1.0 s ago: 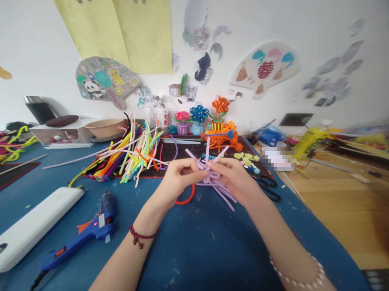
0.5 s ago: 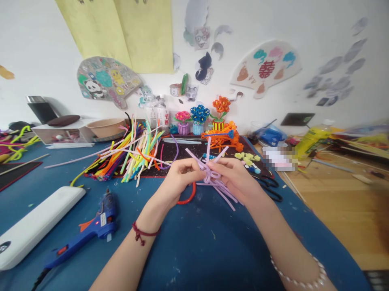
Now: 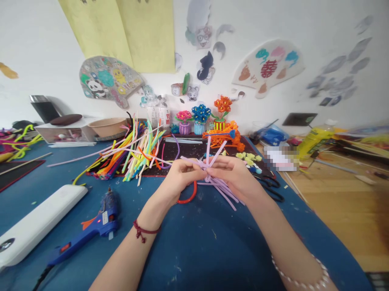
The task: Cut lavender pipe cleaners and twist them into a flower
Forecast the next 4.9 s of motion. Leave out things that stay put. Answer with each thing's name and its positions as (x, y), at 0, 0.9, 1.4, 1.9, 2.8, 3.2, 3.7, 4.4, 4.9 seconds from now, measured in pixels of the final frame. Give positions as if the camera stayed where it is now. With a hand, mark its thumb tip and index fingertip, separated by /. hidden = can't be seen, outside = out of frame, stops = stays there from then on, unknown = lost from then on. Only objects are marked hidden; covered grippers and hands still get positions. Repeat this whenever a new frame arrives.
left hand: (212, 175)/(202, 181) (204, 161)/(200, 173) (203, 163)/(199, 172) (204, 161)/(200, 173) (213, 170)/(209, 169) (207, 172)/(211, 175) (209, 164)/(208, 170) (211, 168)/(206, 168) (209, 172)/(213, 171)
right hand: (207, 172)/(205, 162) (207, 169)/(214, 156) (209, 168)/(210, 160) (207, 169)/(208, 161) (207, 170)/(207, 150) (211, 171)/(208, 154) (212, 164)/(214, 144) (208, 171)/(213, 150) (215, 167)/(213, 152)

